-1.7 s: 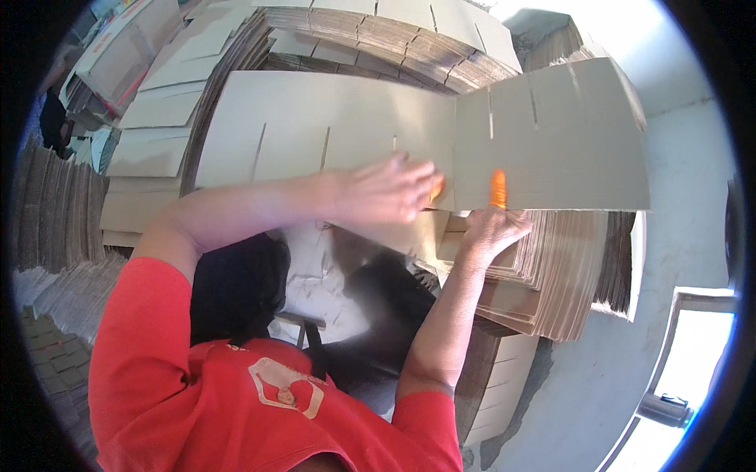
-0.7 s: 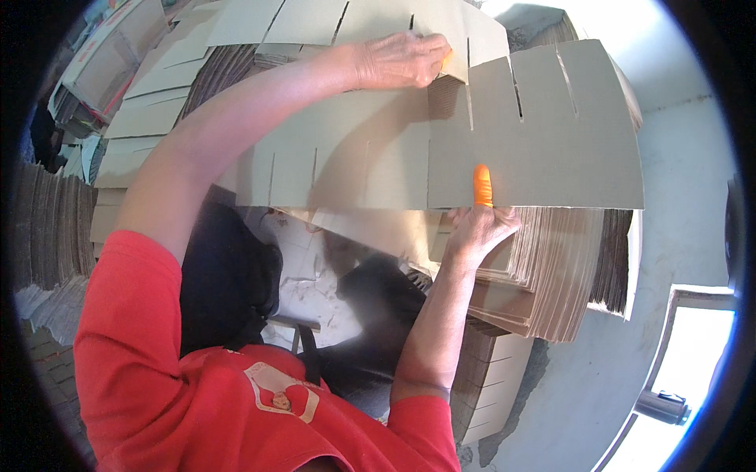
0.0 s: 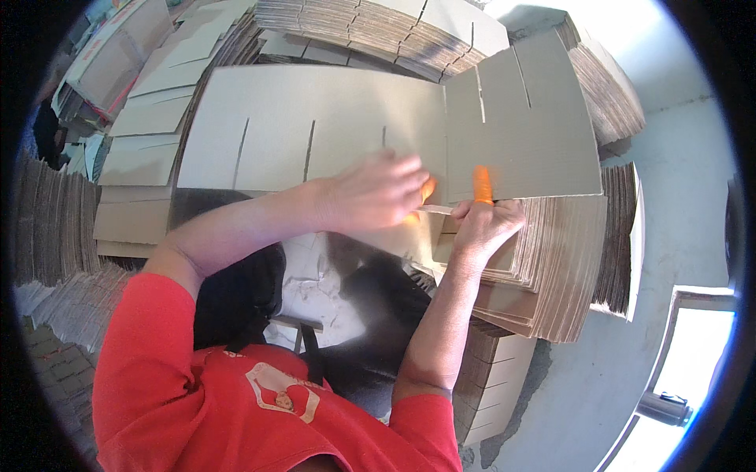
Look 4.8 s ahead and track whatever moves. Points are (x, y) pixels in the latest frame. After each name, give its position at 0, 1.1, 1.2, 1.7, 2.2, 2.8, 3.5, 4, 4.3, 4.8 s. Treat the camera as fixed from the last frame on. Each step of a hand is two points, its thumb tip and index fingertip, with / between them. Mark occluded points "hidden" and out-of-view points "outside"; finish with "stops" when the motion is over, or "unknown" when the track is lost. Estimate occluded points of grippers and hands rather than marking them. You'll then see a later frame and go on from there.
short slotted cardboard sheet: (508, 127) (516, 133) (513, 131) (509, 125) (495, 134) (490, 126) (494, 137) (394, 246) (440, 200) (417, 203)
long slotted cardboard strip: (384, 234) (371, 225) (369, 224) (362, 226) (366, 232) (368, 229) (358, 235) (302, 228) (316, 186) (321, 192)
long slotted cardboard strip: (325, 127) (348, 147) (347, 146) (344, 170) (383, 212) (390, 210) (371, 210) (326, 188) (347, 152) (355, 152)
long slotted cardboard strip: hidden (379, 12) (382, 14) (357, 42) (359, 152) (351, 150) (348, 172) (327, 157) (365, 126) (362, 121)
long slotted cardboard strip: hidden hidden hidden hidden hidden (390, 11) (346, 41) (347, 116) (357, 97) (360, 97)
left hand: (414, 212)/(429, 180) (434, 42)/(446, 35) (434, 48)/(441, 42) (422, 116)/(426, 109) (460, 55)/(455, 22) (443, 30)/(443, 25) (430, 103)/(439, 93) (416, 94)/(413, 80) (373, 104)/(356, 92) (313, 161)/(311, 151)
right hand: (487, 204)/(480, 176) (482, 204)/(481, 171) (480, 202)/(479, 171) (481, 197)/(485, 174) (476, 211)/(482, 183) (470, 203)/(481, 172) (474, 182)/(498, 167) (478, 109)/(481, 77) (449, 113)/(453, 99) (444, 262)/(467, 225)

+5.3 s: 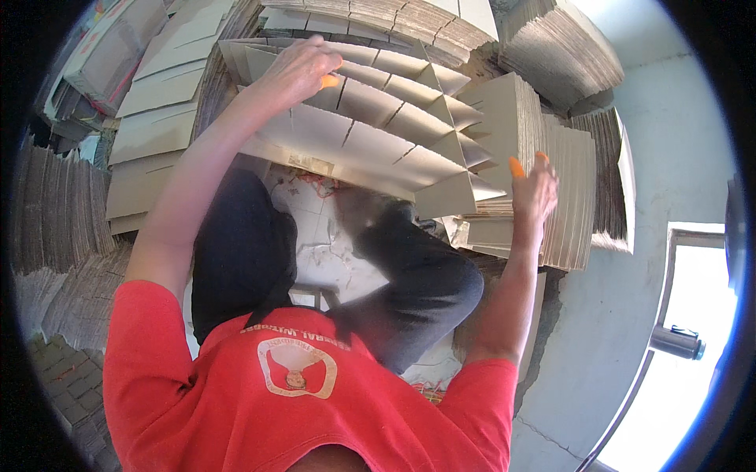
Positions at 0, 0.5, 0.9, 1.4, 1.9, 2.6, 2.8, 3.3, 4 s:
long slotted cardboard strip: (345, 147) (345, 147) (346, 153) (341, 156) (339, 160) (329, 140) stops
long slotted cardboard strip: (369, 106) (369, 114) (317, 109) (317, 109) (317, 109) (334, 103) stops
long slotted cardboard strip: (378, 80) (375, 84) (375, 84) (375, 84) (375, 84) (375, 84) (343, 76) stops
long slotted cardboard strip: (380, 57) (380, 57) (380, 57) (380, 57) (380, 57) (380, 57) (373, 55) (359, 52) (361, 45)
short slotted cardboard sheet: (494, 132) (503, 130) (562, 117) (482, 99) (458, 102) (441, 103) (434, 100) (425, 104) (406, 94)
left hand: (329, 70)/(327, 70) (340, 94)/(345, 76) (350, 124)/(355, 95) (356, 138)/(354, 135) (359, 144)/(352, 138) (357, 104)/(354, 100) (358, 40)/(354, 38) (362, 41)/(356, 40) (355, 36)/(355, 30)
right hand: (526, 160)/(541, 154) (526, 157)/(533, 159) (577, 159)/(582, 159) (562, 147)/(578, 115) (535, 145)/(550, 112) (512, 145)/(521, 112) (507, 146)/(517, 108) (486, 145)/(494, 138) (456, 133)/(450, 87)

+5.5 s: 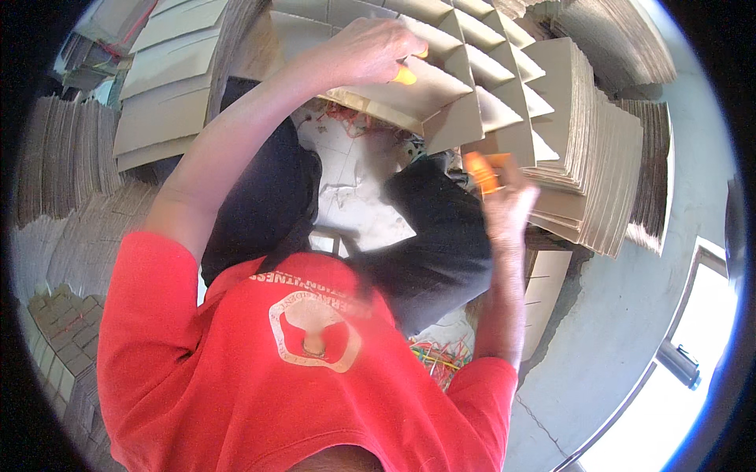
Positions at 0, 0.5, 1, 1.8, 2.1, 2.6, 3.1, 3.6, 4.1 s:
short slotted cardboard sheet: (517, 88) (511, 82) (492, 81) (489, 86) (522, 73) (473, 141) stops
long slotted cardboard strip: (384, 88) (379, 98) (381, 109) (385, 117) (378, 77) (383, 68) (379, 71) (351, 68) (336, 70)
long slotted cardboard strip: (396, 26) (382, 36) (383, 49) (390, 51) (394, 35) (335, 12) stops
long slotted cardboard strip: (419, 6) (394, 6) (395, 19) (403, 24) (405, 4) outside stops
short slotted cardboard sheet: (463, 73) (453, 61) (430, 61) (425, 62) (464, 52) (415, 117) stops
short slotted cardboard sheet: (553, 106) (553, 106) (553, 106) (553, 106) (555, 87) (629, 72) (620, 81) outside outside
left hand: (411, 70)/(405, 59) (408, 78)/(407, 82) (407, 104)/(409, 104) (385, 107)/(385, 94) outside/(285, 0) (363, 51)/(365, 25) (365, 51)/(365, 45) (372, 50)/(369, 43) (375, 42)/(375, 37)
right hand: (471, 166)/(488, 157) (450, 148)/(453, 144) (439, 149)/(440, 148) (483, 170)/(491, 154) (558, 118)/(574, 117) (635, 117)/(640, 121) (634, 116)/(637, 120) (571, 42)/(588, 0) (547, 29)/outside

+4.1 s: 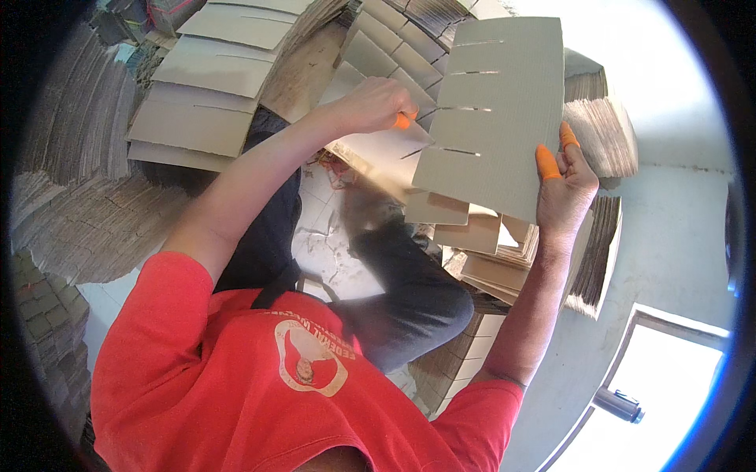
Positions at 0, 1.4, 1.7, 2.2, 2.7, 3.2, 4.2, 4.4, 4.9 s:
long slotted cardboard strip: (378, 151) (367, 131) (367, 131) (367, 131) (367, 131) (392, 154) (386, 140) (381, 158) (400, 156)
long slotted cardboard strip: (390, 71) (390, 71) (390, 71) (390, 71) (390, 71) (390, 71) (412, 96) (412, 114) (412, 114)
long slotted cardboard strip: (404, 50) (413, 77) (406, 72) (415, 65) stops
long slotted cardboard strip: (413, 33) (413, 33) (413, 33) (419, 51) (422, 51) (438, 63) stops
short slotted cardboard sheet: (494, 116) (480, 128) (479, 125) (464, 120) (445, 120) (449, 117) (433, 127) stops
left hand: (401, 125)/(402, 120) (395, 69)/(402, 63) (412, 62)/(405, 56) (408, 46)/(410, 44) (416, 51)/(421, 39) (374, 130)/(369, 128) (378, 114)/(375, 108) (367, 131)/(362, 125) (362, 122)/(379, 106)
right hand: (541, 156)/(562, 128) (524, 168)/(542, 141) (516, 163)/(538, 134) (497, 164)/(518, 128) (455, 167)/(471, 112) (457, 171)/(474, 123) (432, 162)/(432, 129) (430, 173)/(425, 141) (483, 173)/(500, 149)

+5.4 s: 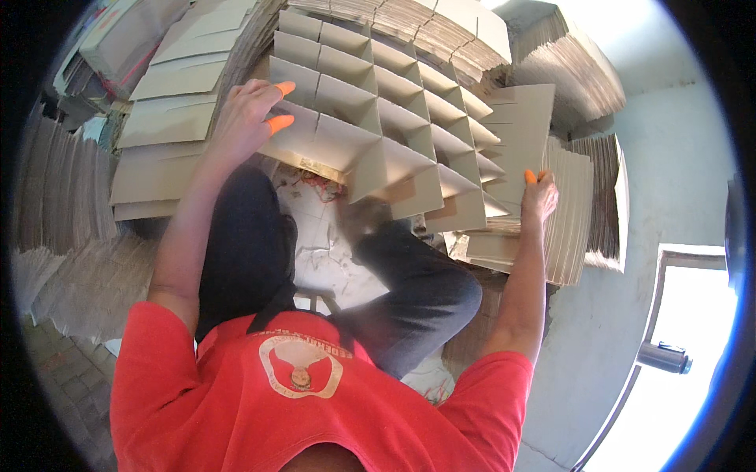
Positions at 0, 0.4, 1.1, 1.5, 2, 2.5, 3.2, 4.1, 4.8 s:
long slotted cardboard strip: (360, 151) (360, 151) (311, 141) (298, 140) (302, 143) (330, 157) hidden hidden hidden
long slotted cardboard strip: (366, 109) (366, 109) (366, 109) (295, 82) (295, 87) (295, 87) hidden hidden hidden
short slotted cardboard sheet: (517, 142) (520, 74) (315, 54) (282, 81) (255, 90) (276, 98) hidden hidden hidden
cardboard divider grid: hidden hidden hidden hidden hidden hidden (382, 136) hidden (183, 69)
left hand: (283, 119)/(292, 86) (291, 106)/(294, 86) (299, 107)/(295, 103) (295, 108)/(293, 106) (294, 114)/(295, 110) (286, 118)/(298, 101) (337, 116)/(373, 89) outside (236, 82)/(232, 43)
right hand: (529, 174)/(541, 178) (570, 139)/(599, 117) (438, 74)/(453, 29) (386, 83)/(394, 40) (355, 92)/(361, 54) (339, 132)/(352, 110) (390, 180)/(416, 140) (584, 215)/(641, 215) (493, 212)/(506, 195)

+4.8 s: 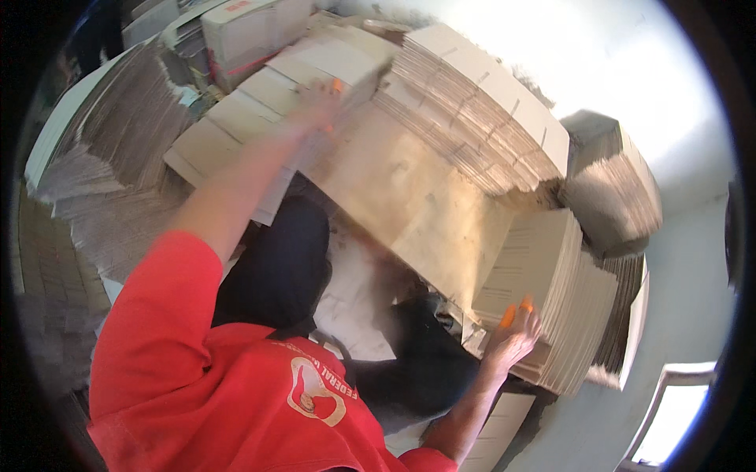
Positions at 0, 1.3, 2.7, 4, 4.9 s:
short slotted cardboard sheet: (526, 265) (592, 254) (554, 256) (600, 234) (601, 224)
long slotted cardboard strip: (496, 85) (513, 98) (548, 135) (490, 131) (489, 149)
left hand: (323, 123)/(330, 86) (507, 119)/(513, 111) (515, 129)/(540, 129) (490, 173)/(494, 168) (487, 198)/(495, 192)
right hand: (514, 307)/(529, 294) (577, 300)/(578, 299) (559, 281)/(561, 285) (566, 290)/(569, 287) (558, 284)/(561, 274)

